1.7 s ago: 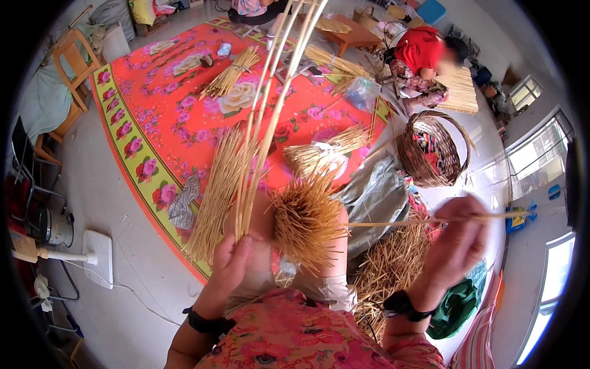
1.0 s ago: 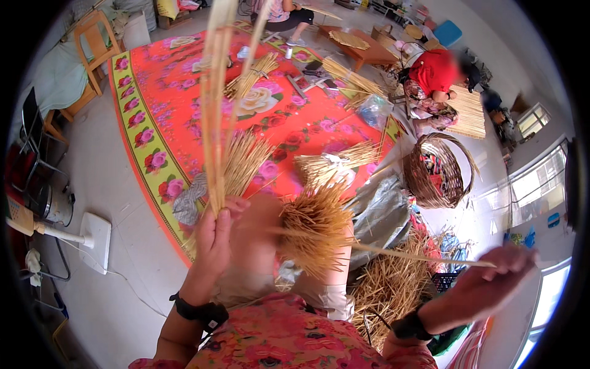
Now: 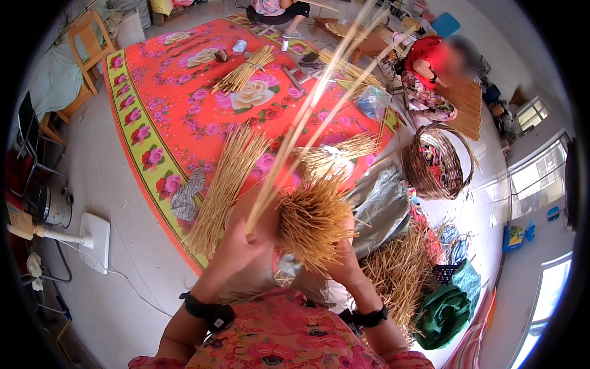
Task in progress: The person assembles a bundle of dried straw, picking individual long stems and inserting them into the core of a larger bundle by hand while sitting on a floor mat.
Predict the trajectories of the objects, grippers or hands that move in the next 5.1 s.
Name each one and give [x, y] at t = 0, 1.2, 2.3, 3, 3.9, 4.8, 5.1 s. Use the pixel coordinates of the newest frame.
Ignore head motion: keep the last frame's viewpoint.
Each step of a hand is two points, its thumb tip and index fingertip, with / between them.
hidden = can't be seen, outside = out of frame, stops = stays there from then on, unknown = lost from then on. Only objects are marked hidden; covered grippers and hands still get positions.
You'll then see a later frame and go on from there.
bunch of long straw stems: [302, 120] [312, 88] [164, 110] [233, 168] [204, 109] [201, 95] [225, 101]
thick tied straw bundle: [313, 221] [292, 204] [300, 203] stops
single straw stem: hidden hidden hidden [325, 184] [338, 182] [446, 245] [439, 296]
left hand: [267, 241]/[255, 213] [263, 183]/[262, 179] [206, 230]/[216, 236] [243, 263]/[250, 272] [225, 222]/[235, 227] [229, 226]/[240, 228] [235, 231]/[245, 238]
right hand: [312, 257]/[330, 219] [291, 217]/[297, 179] [349, 201]/[353, 193] [324, 186]/[324, 182] [335, 186]/[338, 183] [526, 297]/[533, 278] [522, 305]/[527, 285]

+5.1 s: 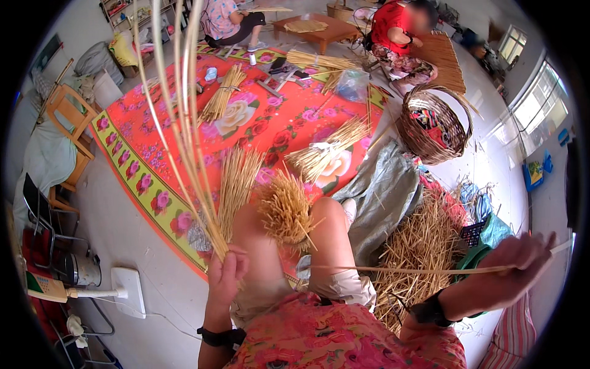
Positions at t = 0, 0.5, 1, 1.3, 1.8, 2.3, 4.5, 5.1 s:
bunch of long straw stems: [186, 143] [248, 142] [178, 150] [181, 150] [194, 157] [191, 159] [126, 170] [79, 210]
single straw stem: [442, 271] [383, 192] hidden hidden hidden hidden hidden hidden
single straw stem: hidden hidden hidden hidden hidden hidden [445, 220] [332, 252]
left hand: [229, 252]/[240, 256] [237, 265]/[248, 262] [216, 256]/[228, 259] [216, 256]/[229, 258] [221, 258]/[232, 257] [219, 257]/[230, 256] [179, 258]/[191, 259] [164, 261]/[176, 260]
right hand: [546, 260]/[546, 234] [394, 188]/[382, 181] [300, 220]/[303, 205] [295, 220]/[294, 206] [298, 224]/[294, 215] [305, 198]/[309, 191] unknown

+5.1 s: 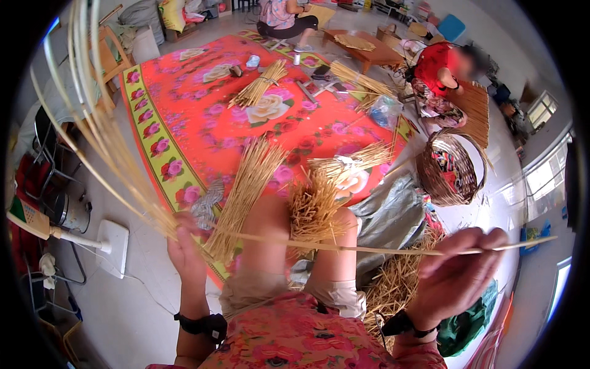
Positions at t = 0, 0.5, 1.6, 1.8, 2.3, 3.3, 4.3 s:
bunch of long straw stems: [106, 143] [227, 127] [204, 120] [202, 121] [207, 120] [240, 126] [201, 125]
single straw stem: [378, 250] [349, 168] hidden hidden hidden hidden hidden
single straw stem: hidden hidden [442, 205] [454, 238] [434, 220] [383, 179] hidden
left hand: [183, 224]/[195, 227] [219, 235]/[226, 237] [218, 225]/[227, 232] [218, 226]/[227, 232] [219, 224]/[228, 230] [224, 235]/[231, 235] [215, 225]/[221, 225]
right hand: [495, 251]/[486, 234] [432, 162]/[427, 139] [529, 197]/[524, 176] unknown

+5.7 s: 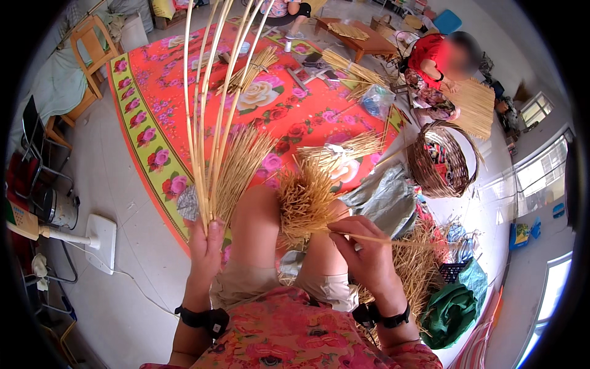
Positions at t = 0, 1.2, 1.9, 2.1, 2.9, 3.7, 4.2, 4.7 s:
bunch of long straw stems: [209, 115] [230, 113] [299, 128] [267, 118] [239, 109] [223, 111] [226, 105] [319, 58]
single straw stem: [373, 239] [407, 265] [379, 141] hidden hidden hidden hidden hidden
left hand: [213, 222]/[218, 222] [220, 227]/[231, 227] [236, 237]/[239, 236] [227, 230]/[231, 230] [215, 226]/[220, 225] [212, 227]/[217, 224] [219, 223]/[223, 219] [280, 176]/[292, 170]
right hand: [337, 238]/[336, 225] [512, 254]/[517, 231] [396, 141]/[391, 132] [357, 165]/[360, 150] [334, 178]/[337, 169] [489, 153]/[480, 145] unknown

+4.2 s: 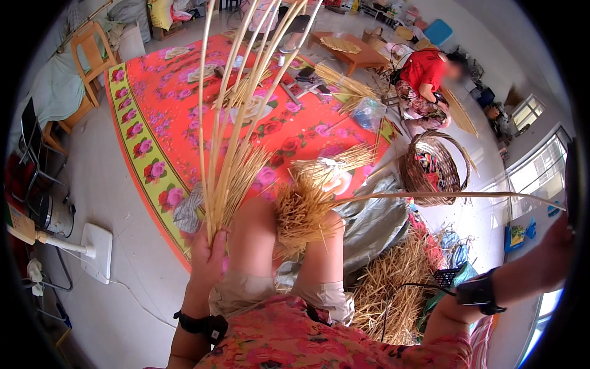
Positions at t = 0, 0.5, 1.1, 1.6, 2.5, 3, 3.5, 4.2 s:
bunch of long straw stems: [229, 120] [317, 79] [382, 72] [192, 41] [192, 114] [212, 113] [156, 119] [227, 119]
single straw stem: hidden hidden hidden hidden [387, 164] [450, 238] [421, 215] [363, 174]
left hand: [221, 232]/[225, 229] [281, 187]/[292, 182] [328, 166]/[338, 161] [198, 120]/[213, 122] [209, 228]/[217, 235] [223, 225]/[231, 230] [199, 219]/[207, 228] [214, 234]/[219, 231]

